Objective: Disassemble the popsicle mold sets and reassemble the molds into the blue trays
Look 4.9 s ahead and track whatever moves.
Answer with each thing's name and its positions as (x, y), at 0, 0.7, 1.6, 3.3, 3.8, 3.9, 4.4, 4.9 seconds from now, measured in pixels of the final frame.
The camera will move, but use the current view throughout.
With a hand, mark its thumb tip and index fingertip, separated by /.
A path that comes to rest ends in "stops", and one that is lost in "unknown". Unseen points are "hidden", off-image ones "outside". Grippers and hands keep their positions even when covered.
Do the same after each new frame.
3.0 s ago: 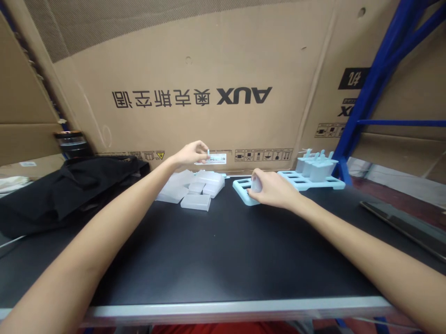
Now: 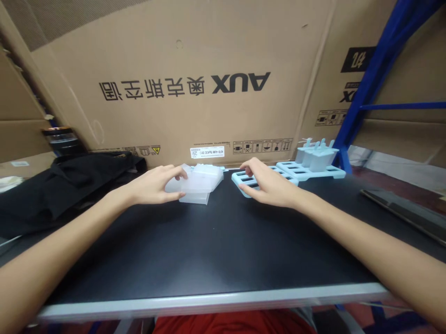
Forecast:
light blue popsicle tray with molds: (310, 172) (310, 172) (302, 169) stops
translucent popsicle mold: (183, 182) (198, 184) stops
left hand: (183, 195)/(184, 181) (202, 187)/(202, 184) (310, 186)/(300, 178) stops
right hand: (242, 185)/(242, 173) (329, 133)/(337, 127) (307, 158)/(324, 155) (304, 161)/(330, 156) (312, 153)/(326, 154) (311, 153)/(325, 154) (303, 162)/(319, 162) (305, 155)/(327, 155)

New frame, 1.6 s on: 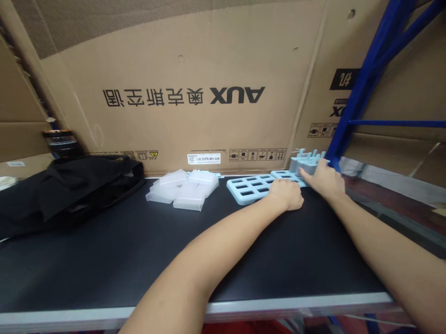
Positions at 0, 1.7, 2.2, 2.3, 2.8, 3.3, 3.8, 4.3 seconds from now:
translucent popsicle mold: (309, 171) (312, 171) (312, 171) (312, 171) (312, 169) (312, 168) (281, 165) (241, 203)
blue popsicle stick lid: (310, 161) (314, 162) (314, 161) (314, 161) (314, 160) (313, 159) (276, 160) (232, 199)
left hand: (303, 195)/(293, 187) (301, 197)/(293, 187) (302, 197)/(293, 188) (302, 197)/(293, 188) (302, 197)/(293, 187) (302, 197)/(293, 188) (264, 181)/(254, 163) (233, 210)/(234, 193)
right hand: (300, 168)/(316, 166) (298, 171)/(322, 166) (304, 163)/(318, 164) (304, 163)/(318, 164) (297, 171)/(312, 172) (298, 165)/(319, 166) (273, 173)/(276, 169) (236, 211)/(227, 197)

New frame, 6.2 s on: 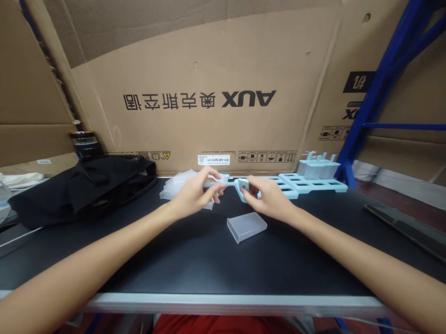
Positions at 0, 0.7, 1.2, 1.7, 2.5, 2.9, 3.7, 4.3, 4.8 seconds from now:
translucent popsicle mold: (247, 227) (247, 227) (251, 222) (255, 227) (257, 227) (247, 194) (197, 192) (202, 191) (202, 191)
blue popsicle stick lid: (226, 181) hidden hidden hidden (224, 175) (216, 174) (216, 174) hidden hidden
left hand: (222, 184)/(217, 180) (224, 177)/(223, 178) (252, 231)/(253, 223) (252, 237)/(248, 223) (253, 238)/(248, 224) (240, 204)/(237, 194) (198, 195)/(201, 189) (312, 198)/(308, 187) (317, 199)/(306, 189)
right hand: (243, 191)/(252, 196) (252, 179)/(250, 173) (242, 172)/(237, 172) (239, 183)/(238, 184) (227, 180)/(231, 178) (245, 172)/(242, 172) (264, 178)/(265, 180) unknown

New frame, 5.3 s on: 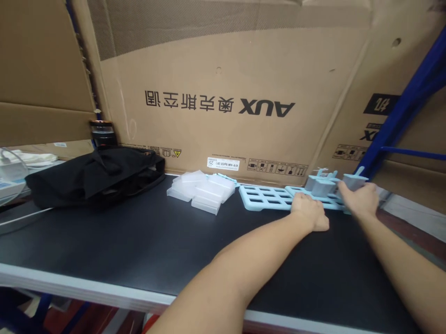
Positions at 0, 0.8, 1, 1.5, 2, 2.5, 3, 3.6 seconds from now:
translucent popsicle mold: (353, 186) (276, 187) (273, 187) (271, 193) (268, 195) (264, 187) (232, 171) hidden
blue popsicle stick lid: (356, 176) (270, 180) (265, 176) (225, 161) (212, 166) (220, 175) hidden hidden
left hand: (328, 217)/(315, 206) (266, 189)/(268, 184) (263, 184)/(261, 180) (228, 169)/(224, 163) (213, 164)/(216, 160) (211, 165)/(212, 161) (213, 153)/(210, 149) (223, 151)/(218, 152)
right hand: (339, 180)/(363, 182) (256, 188)/(269, 196) (253, 188)/(266, 199) (251, 194)/(260, 202) (256, 198)/(257, 198) (255, 191)/(256, 189) (230, 172)/(235, 164) (236, 162)/(242, 168)

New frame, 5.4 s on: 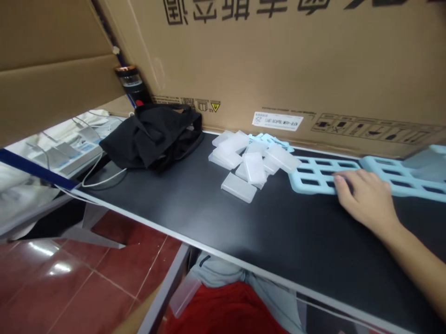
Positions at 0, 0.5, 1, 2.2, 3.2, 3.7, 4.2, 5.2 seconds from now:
light blue popsicle tray: (325, 175) (325, 175) (325, 175) (325, 175) (325, 181) (325, 178) (350, 172) (350, 172)
light blue popsicle tray with molds: (411, 178) (411, 178) (411, 178) (411, 178) (388, 175) (398, 177) (443, 174) (443, 174)
translucent popsicle mold: (185, 293) (160, 234) (141, 187) hidden hidden hidden hidden hidden
translucent popsicle mold: hidden hidden hidden outside outside outside (401, 151) (348, 186)
blue popsicle stick lid: hidden hidden hidden outside outside outside (390, 151) (334, 182)

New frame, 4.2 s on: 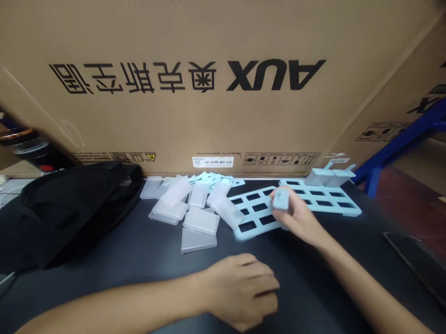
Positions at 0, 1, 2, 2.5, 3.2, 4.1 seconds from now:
translucent popsicle mold: (282, 206) (264, 234) (265, 225) (265, 225) (265, 224) (262, 228)
blue popsicle stick lid: (281, 198) (255, 232) (211, 175) (206, 170) (205, 179) (205, 179)
left hand: (267, 311)/(270, 299) (265, 256)/(259, 213) (216, 178)/(208, 170) (201, 170)/(202, 170) (197, 179)/(196, 176) (194, 252)/(199, 241)
right hand: (275, 208)/(275, 199) (252, 242)/(250, 222) (255, 233)/(259, 223) (255, 234)/(260, 224) (254, 234)/(259, 222) (252, 235)/(253, 216)

